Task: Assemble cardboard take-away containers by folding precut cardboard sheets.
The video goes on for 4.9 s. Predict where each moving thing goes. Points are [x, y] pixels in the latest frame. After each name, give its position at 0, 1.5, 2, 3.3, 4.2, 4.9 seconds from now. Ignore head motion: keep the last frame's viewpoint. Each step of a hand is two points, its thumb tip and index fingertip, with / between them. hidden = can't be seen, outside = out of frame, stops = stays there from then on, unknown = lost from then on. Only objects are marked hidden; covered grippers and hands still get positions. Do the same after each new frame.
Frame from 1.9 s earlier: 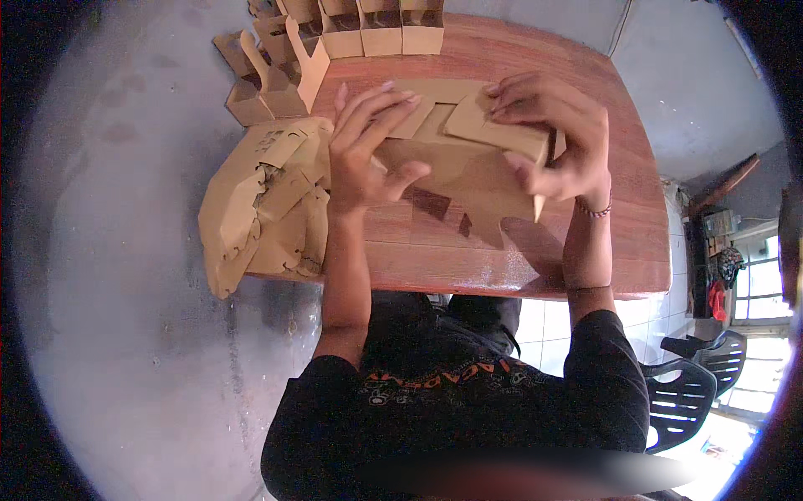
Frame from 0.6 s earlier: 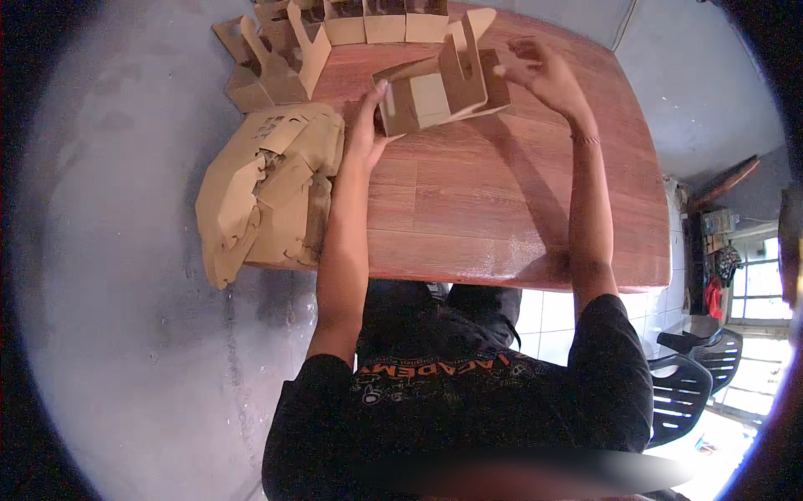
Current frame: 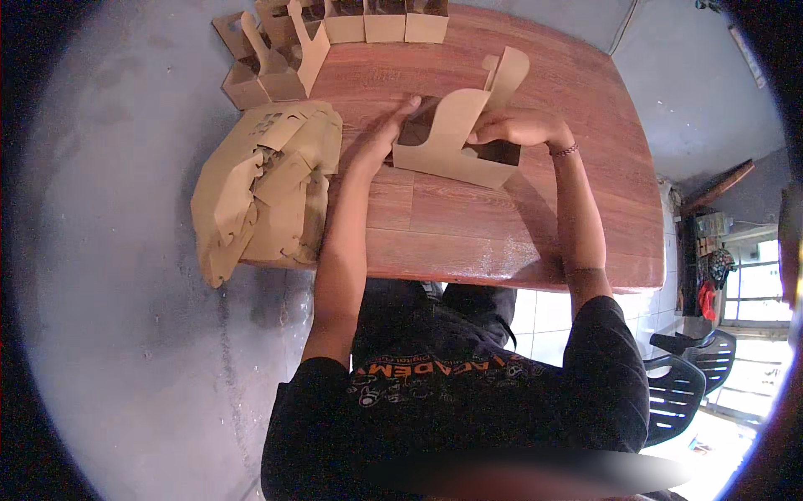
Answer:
brown cardboard cup carrier with handle: [459, 140] [474, 144] [480, 147] [471, 120] [355, 57] [323, 48]
left hand: [411, 101]/[417, 108] [433, 110]/[436, 118] [427, 132]/[431, 116] [399, 94]/[394, 95] [368, 98]/[353, 95] [375, 99]/[347, 98]
right hand: [469, 142]/[465, 139] [497, 157]/[495, 154] [496, 166]/[484, 158] [468, 171]/[507, 141] [384, 105]/[394, 76] [350, 73]/[342, 54]

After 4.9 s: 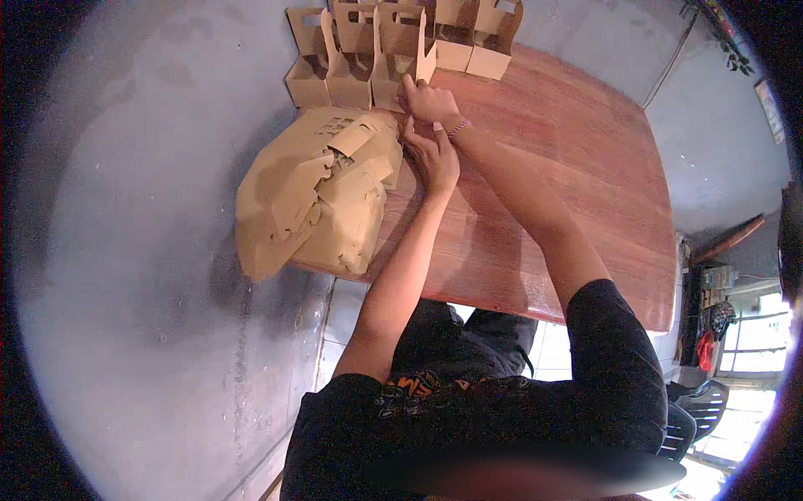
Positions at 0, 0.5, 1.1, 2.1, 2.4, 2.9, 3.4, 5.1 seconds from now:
brown cardboard cup carrier with handle: [493, 44] [493, 44] [484, 46] [493, 86] [458, 78] [449, 74] [456, 66] [452, 75]
left hand: [437, 124]/[408, 118] [430, 124]/[405, 120] [461, 129]/[436, 106] [448, 98]/[422, 89] [429, 101]/[414, 97] [450, 102]/[418, 101] [462, 99]/[430, 95] [333, 55]/[339, 71]
right hand: [411, 94]/[405, 74] [422, 106]/[415, 71] [485, 66]/[488, 49] [499, 122]/[497, 114] [460, 113]/[461, 103] [473, 120]/[492, 76] [467, 116]/[481, 63] [449, 118]/[468, 68]

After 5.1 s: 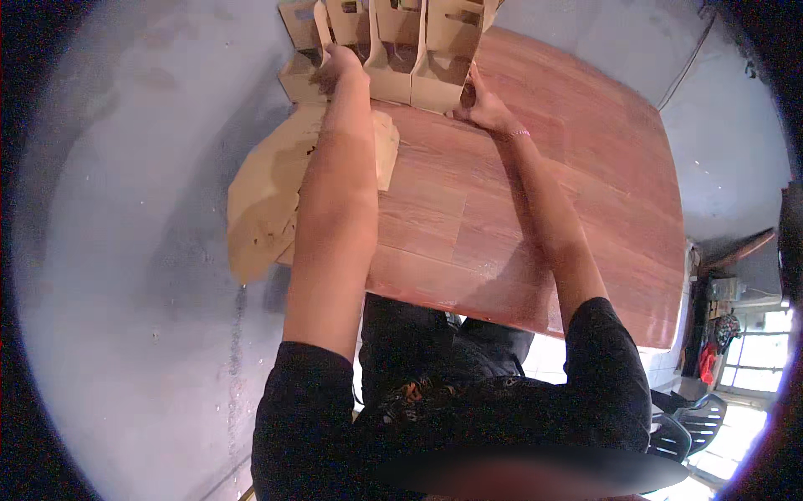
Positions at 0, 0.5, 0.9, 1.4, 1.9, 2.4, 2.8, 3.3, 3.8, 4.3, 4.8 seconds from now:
brown cardboard cup carrier with handle: [445, 65] [439, 60] [426, 64] stops
stack of creased cardboard box blanks: [279, 188] [279, 188] [279, 188] [285, 188] [311, 186] [429, 211] [487, 216] [488, 221] [493, 225] [493, 218] [495, 226]
stack of flat cardboard box blanks: hidden hidden hidden [311, 251] [329, 251] [465, 274] [533, 277] [540, 282] stops
single printed cardboard box blank: hidden hidden hidden hidden hidden [405, 202] [469, 201] [470, 197] [486, 201] [492, 197] [493, 202]
left hand: [323, 44]/[331, 62] [330, 50]/[321, 64] [300, 1]/outside [264, 126]/[257, 133] [282, 144]/[294, 161] [392, 145]/[395, 152] [453, 158]/[448, 167] [440, 150]/[400, 135] [477, 155]/[429, 124] [437, 178]/[412, 167] [438, 176]/[448, 172]
right hand: [445, 111]/[467, 57] [444, 110]/[465, 59] [437, 114]/[463, 59] [469, 147]/[478, 124] [437, 213]/[449, 165] [503, 215]/[515, 175] [557, 210]/[560, 179] [569, 218]/[588, 165] [503, 272]/[514, 189] [552, 263]/[573, 188] [556, 223]/[568, 202]

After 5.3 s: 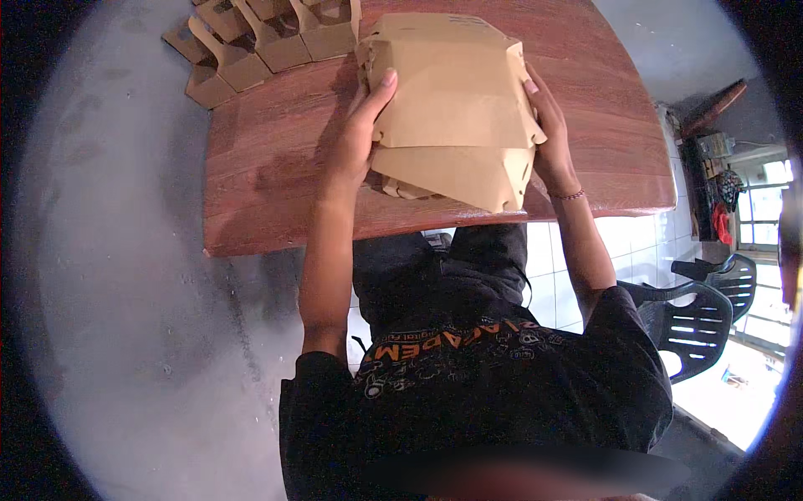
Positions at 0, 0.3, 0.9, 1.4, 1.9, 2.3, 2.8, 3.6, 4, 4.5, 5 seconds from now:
stack of creased cardboard box blanks: [452, 106] [491, 98] [563, 120] [550, 118] [548, 118] [539, 118] [541, 117] [537, 144] stops
stack of flat cardboard box blanks: [404, 188] [404, 188] [404, 188] [424, 120] [400, 125] [387, 141] [357, 144] stops
single printed cardboard box blank: [452, 88] [491, 75] [568, 104] [555, 102] [552, 102] [545, 101] [553, 103] [561, 80] [576, 38] [544, 12] [508, 50]
left hand: [392, 74]/[395, 68] [448, 53]/[449, 49] [562, 113]/[551, 119] [490, 91]/[474, 80] [462, 129]/[456, 117] [455, 139]/[447, 123] [520, 124]/[487, 95] [543, 126]/[516, 87] [569, 48]/[581, 29] [570, 67]/[598, 47] [515, 71]/[515, 78]
right hand: [529, 83]/[525, 63] [565, 85]/[550, 68] [621, 128]/[609, 107] [610, 129]/[604, 109] [607, 122]/[600, 100] [600, 121]/[595, 98] [598, 120]/[593, 93] [580, 131]/[592, 78] [578, 86]/[596, 25] [575, 64]/[583, 48] [539, 86]/[542, 79]

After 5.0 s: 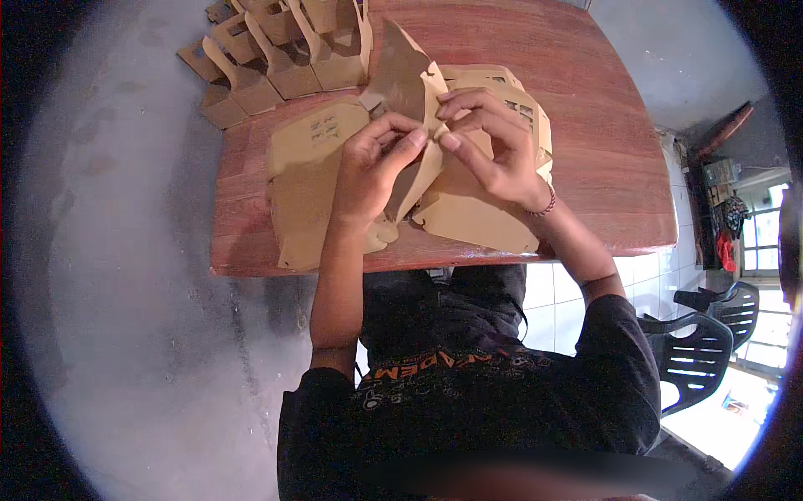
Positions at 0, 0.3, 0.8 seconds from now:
single printed cardboard box blank: [415, 110] [422, 115] [432, 117]
left hand: [418, 132]/[424, 137] [430, 128]/[435, 135] [447, 146]/[451, 153]
right hand: [448, 141]/[451, 134] [452, 128]/[452, 132] [470, 148]/[467, 151]

